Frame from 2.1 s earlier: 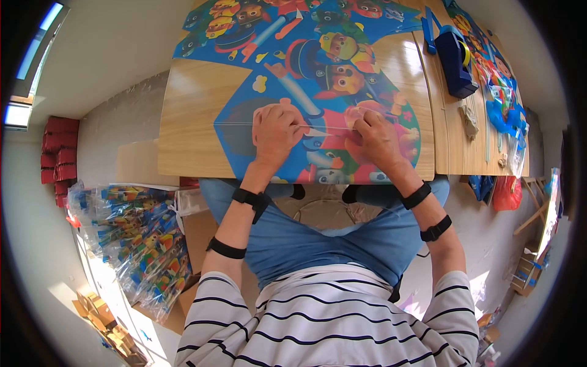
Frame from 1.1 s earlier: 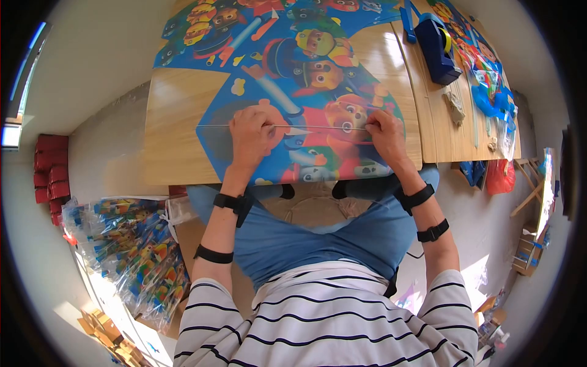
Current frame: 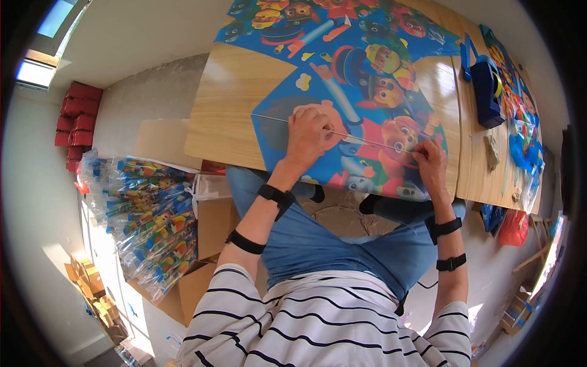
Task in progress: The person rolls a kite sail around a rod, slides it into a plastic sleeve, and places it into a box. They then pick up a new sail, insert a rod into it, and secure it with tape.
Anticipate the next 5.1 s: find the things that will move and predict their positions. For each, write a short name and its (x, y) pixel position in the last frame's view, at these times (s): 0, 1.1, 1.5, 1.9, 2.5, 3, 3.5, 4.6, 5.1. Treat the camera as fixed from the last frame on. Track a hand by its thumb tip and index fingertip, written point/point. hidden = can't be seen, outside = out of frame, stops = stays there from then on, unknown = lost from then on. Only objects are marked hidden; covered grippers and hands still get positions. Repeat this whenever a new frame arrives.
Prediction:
left hand: (327, 130)/(328, 129) (329, 132)/(328, 130) (271, 118)/(272, 110) (244, 122)/(244, 113) (251, 122)/(250, 111) (250, 122)/(248, 111) (250, 122)/(249, 112) (331, 128)/(332, 125) (238, 125)/(240, 112)
right hand: (415, 154)/(419, 151) (423, 152)/(425, 151) (421, 154)/(425, 153) (422, 153)/(425, 152) (423, 153)/(426, 152) (422, 152)/(426, 152) (387, 164)/(395, 138) (363, 174)/(381, 138) (400, 174)/(423, 149)

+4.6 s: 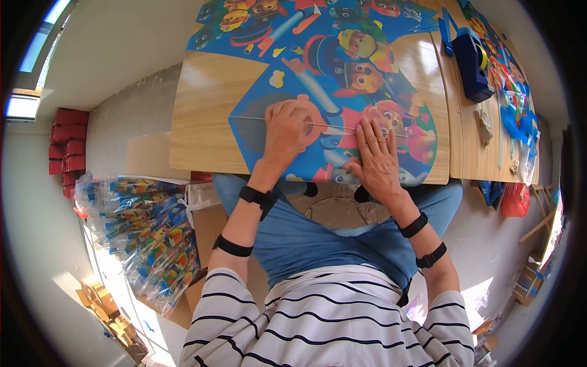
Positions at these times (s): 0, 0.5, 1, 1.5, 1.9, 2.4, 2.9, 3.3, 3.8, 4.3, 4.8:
thin white rod: hidden hidden hidden hidden hidden hidden hidden hidden (452, 121) (460, 120) (437, 122)
left hand: (308, 123)/(309, 120) (217, 132)/(216, 119) (226, 128)/(227, 116) (228, 130)/(228, 115) (228, 129)/(228, 115) (228, 129)/(227, 115) (228, 131)/(227, 116) (228, 131)/(226, 116) (230, 130)/(222, 115) (323, 142)/(322, 127) (395, 142)/(399, 124)
right hand: (348, 165)/(362, 126) (387, 162)/(409, 132) stops

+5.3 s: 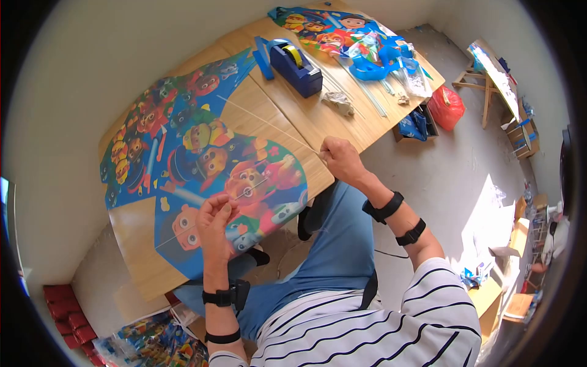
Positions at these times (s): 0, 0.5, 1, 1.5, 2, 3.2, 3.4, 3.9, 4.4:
thin white rod: (271, 124) (315, 97) (314, 106) stops
long thin white rod: hidden hidden (326, 68) (250, 131) (238, 172) (238, 184) (235, 184) (246, 180) (263, 162)
left hand: (228, 204)/(227, 198) (237, 212)/(236, 209) (239, 214)/(239, 210) (253, 165)/(256, 152) (238, 181)/(244, 176) (231, 179)/(236, 181) (229, 176)/(234, 179) (242, 173)/(246, 176) (258, 154)/(262, 156)
right hand: (322, 154)/(325, 153) (354, 95)/(356, 95) (355, 92)/(356, 91) (349, 183)/(354, 181) (347, 213)/(350, 210) (317, 69)/(317, 66) (314, 66)/(315, 67) (310, 72)/(315, 72) (318, 63)/(320, 66)

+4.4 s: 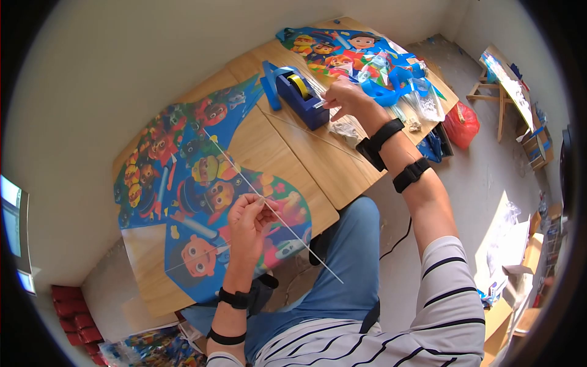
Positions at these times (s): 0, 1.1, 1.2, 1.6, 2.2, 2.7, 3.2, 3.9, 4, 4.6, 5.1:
long thin white rod: (266, 203) (367, 189) (365, 186) (361, 190) (325, 154) stops
strip of clear tape: (319, 104) (388, 201) (386, 200) (384, 194) (386, 189) (380, 184) (377, 189) (378, 191) (375, 193) (228, 259) (201, 277)
left hand: (258, 200)/(262, 202) (364, 181)/(364, 181) (364, 181)/(364, 181) (361, 187)/(362, 189) (324, 120)/(323, 127) (319, 109)/(321, 111) (320, 110)/(320, 110) (328, 110)/(325, 106) (313, 114)/(311, 108) (114, 260)/(112, 255) (119, 291)/(115, 285)
right hand: (323, 96)/(325, 98) (422, 259)/(423, 258) (421, 258)/(423, 257) (423, 257)/(425, 255) (431, 256)/(432, 254) (424, 255)/(425, 255) (414, 259)/(415, 258) (415, 262)/(417, 260) (413, 261)/(414, 259) (366, 249)/(366, 248) (338, 250)/(334, 247)

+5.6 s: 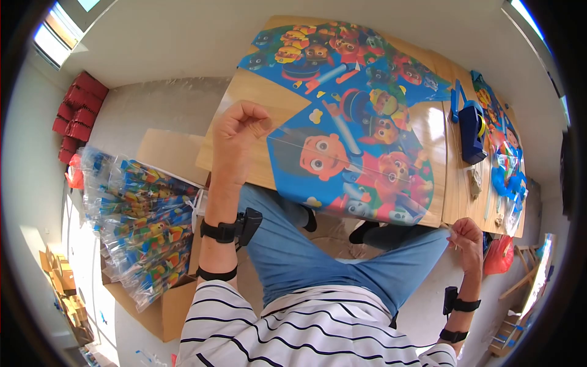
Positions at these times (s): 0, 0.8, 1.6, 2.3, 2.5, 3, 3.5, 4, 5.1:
strip of clear tape: (376, 188) (372, 182) (356, 168) (347, 159) stops
left hand: (271, 119)/(266, 117) (257, 134)/(256, 129) (257, 131)/(252, 116) (258, 133)/(253, 123) (260, 134)/(254, 124) (261, 133)/(256, 122) (256, 128)/(255, 120) (254, 130)/(255, 120) (261, 134)/(255, 124)
right hand: (453, 235)/(455, 231) (460, 217)/(462, 214) (440, 188)/(441, 181) (426, 176)/(428, 169) stops

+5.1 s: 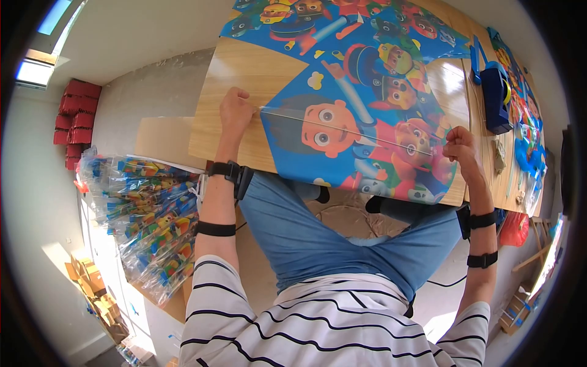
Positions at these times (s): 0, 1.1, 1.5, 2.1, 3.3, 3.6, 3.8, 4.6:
left hand: (254, 108)/(246, 98) (253, 108)/(246, 100) (252, 110)/(243, 102) (245, 108)/(240, 101) (248, 108)/(241, 103) (250, 110)/(241, 108) (258, 116)/(253, 109) (275, 133)/(267, 113)
right hand: (446, 147)/(448, 140) (446, 148)/(448, 141) (442, 153)/(444, 147) (438, 155)/(440, 152) (435, 148)/(439, 149) (433, 148)/(440, 150) (432, 148)/(438, 150) (437, 151)/(437, 146)

